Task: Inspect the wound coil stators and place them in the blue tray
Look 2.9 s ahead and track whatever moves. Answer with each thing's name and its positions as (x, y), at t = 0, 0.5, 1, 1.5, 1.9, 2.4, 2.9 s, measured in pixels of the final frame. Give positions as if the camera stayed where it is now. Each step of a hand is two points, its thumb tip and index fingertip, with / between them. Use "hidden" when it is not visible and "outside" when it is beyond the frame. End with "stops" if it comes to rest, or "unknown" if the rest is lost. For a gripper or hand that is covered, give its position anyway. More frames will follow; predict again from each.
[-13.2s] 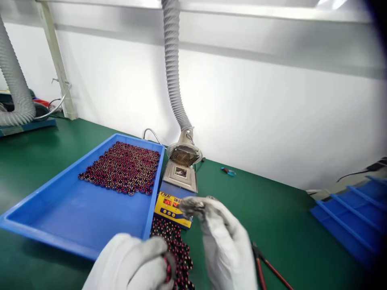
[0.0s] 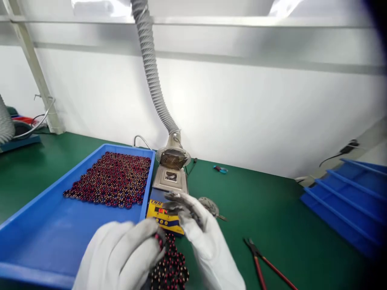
wound coil stator: (158, 241) (175, 213) (175, 220) (168, 210) (170, 208) (166, 209) (158, 212)
left hand: (146, 260)/(154, 248) (174, 220)/(175, 197) (168, 217)/(176, 207) (152, 206)/(163, 198) (161, 214)/(171, 203) (158, 218)/(167, 193) (143, 195)/(149, 198)
right hand: (179, 211)/(173, 197) (185, 209)/(183, 205) (190, 208)/(187, 211) (160, 211)/(166, 198) (166, 207)/(173, 199) (178, 207)/(171, 201) (164, 210)/(161, 197)

